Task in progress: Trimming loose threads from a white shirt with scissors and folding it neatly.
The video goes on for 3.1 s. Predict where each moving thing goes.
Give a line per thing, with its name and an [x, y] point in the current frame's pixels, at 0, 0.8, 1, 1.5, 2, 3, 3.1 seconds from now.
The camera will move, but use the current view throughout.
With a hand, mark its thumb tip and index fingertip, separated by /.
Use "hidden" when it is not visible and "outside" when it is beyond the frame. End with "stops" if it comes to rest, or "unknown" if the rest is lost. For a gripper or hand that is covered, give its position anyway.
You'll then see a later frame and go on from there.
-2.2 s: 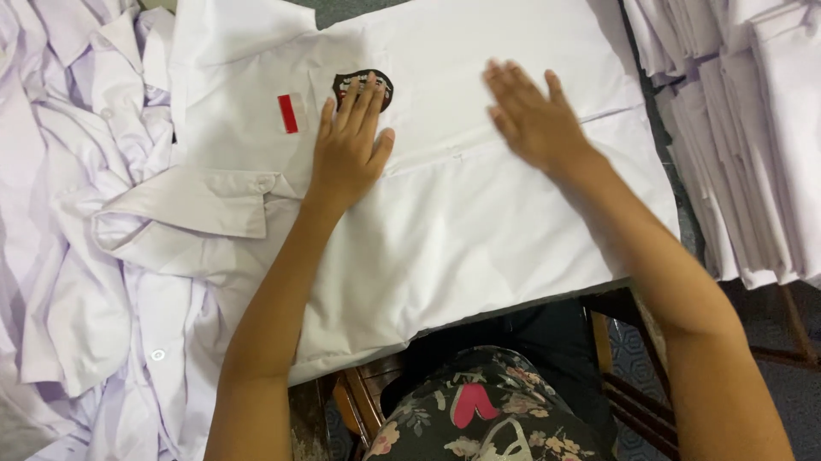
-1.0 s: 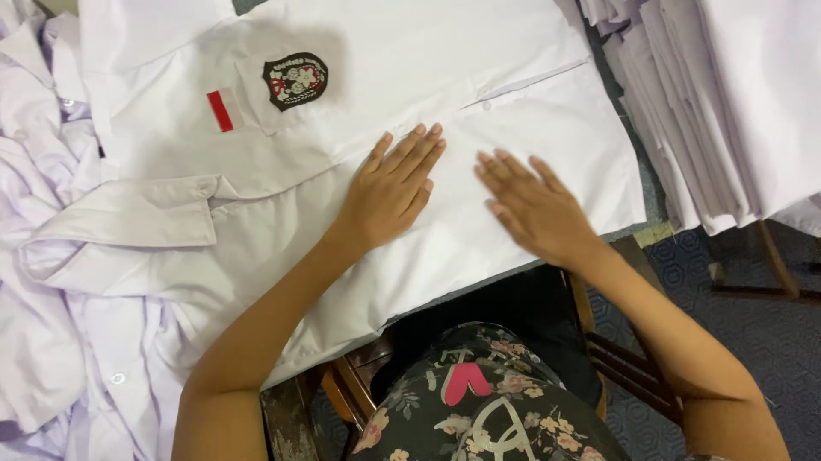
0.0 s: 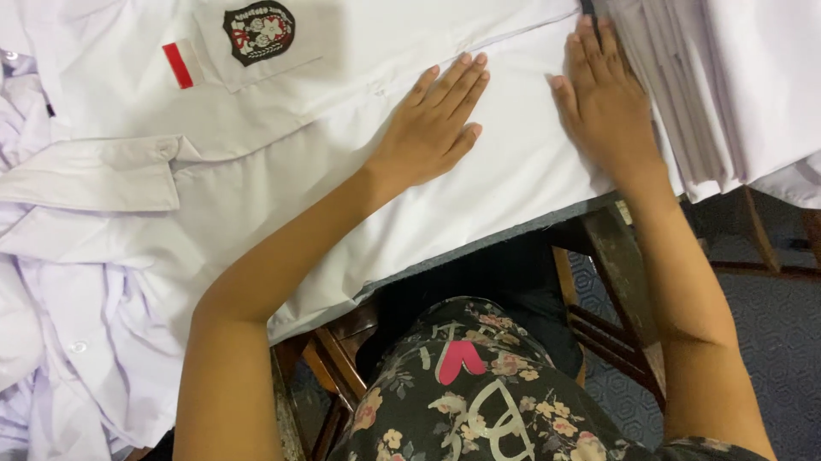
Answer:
left hand: [478, 125]/[487, 73] [476, 121]/[489, 73] [477, 120]/[489, 71] [518, 153]/[538, 112] [544, 154]/[568, 114] [375, 118]/[397, 88] [375, 119]/[397, 87]
right hand: [556, 79]/[574, 32] [480, 281]/[457, 247] [516, 273]/[511, 268] [517, 241]/[521, 238] [599, 209]/[599, 175] [427, 323]/[420, 302] [401, 301]/[397, 299]

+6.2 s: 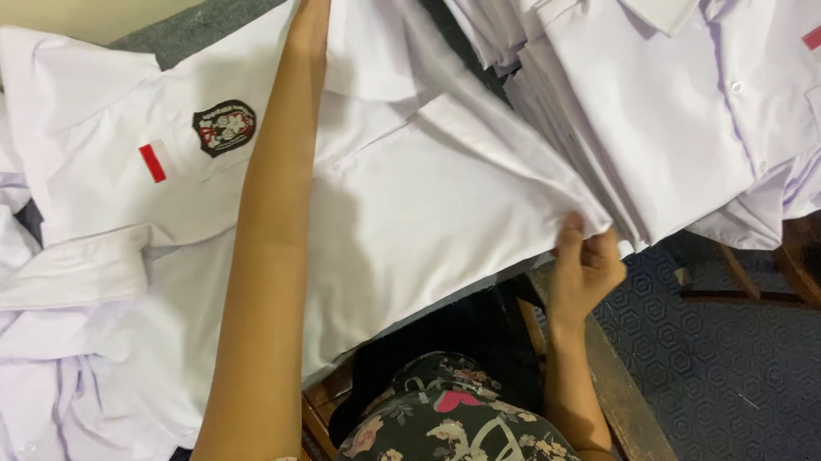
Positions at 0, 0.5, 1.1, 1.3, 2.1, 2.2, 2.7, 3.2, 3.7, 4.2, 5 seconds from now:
white shirt with black crest and red flag patch: [301, 183] [324, 175] [313, 188] [313, 188] [311, 189] [311, 188] [318, 185] [325, 180] stops
right hand: [577, 219]/[567, 227] [585, 231]/[602, 224] [483, 246]/[481, 234] [387, 226]/[363, 199] [375, 159]/[381, 161] [386, 150]/[391, 153] [371, 268]/[360, 264] [529, 264]/[528, 254] [522, 270]/[513, 236] [550, 264]/[541, 232] [570, 249]/[543, 225]

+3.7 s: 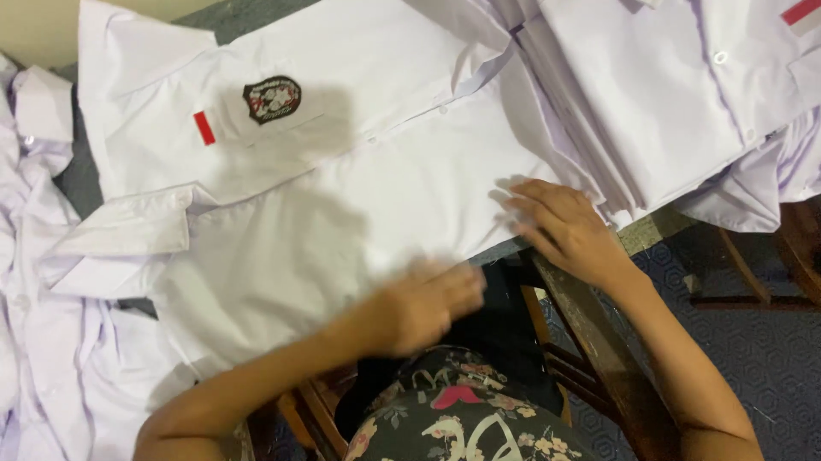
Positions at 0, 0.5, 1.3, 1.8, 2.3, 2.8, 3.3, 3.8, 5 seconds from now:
left hand: [446, 324]/[472, 300] [438, 281]/[437, 226] [470, 275]/[488, 228] [360, 280]/[369, 272] [184, 247]/[168, 234] [174, 234]/[161, 266] [182, 232]/[159, 216] [176, 234]/[162, 230] [175, 216]/[157, 222]
right hand: [517, 234]/[508, 202] [544, 233]/[535, 201] [562, 215]/[536, 193] [548, 214]/[535, 192] [262, 197]/[254, 178] [176, 199]/[187, 202] [196, 206]/[196, 203] [182, 218]/[198, 208] [194, 208]/[203, 209]

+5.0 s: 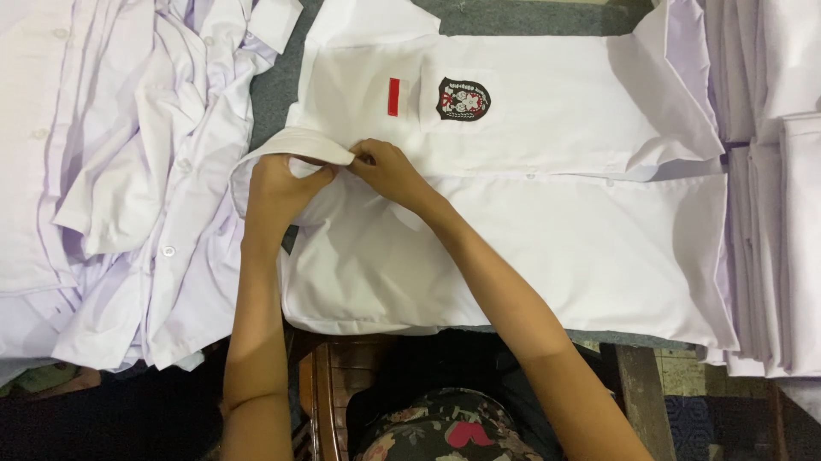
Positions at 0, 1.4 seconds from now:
left hand: [346, 163]/[324, 160] [341, 165]/[319, 135]

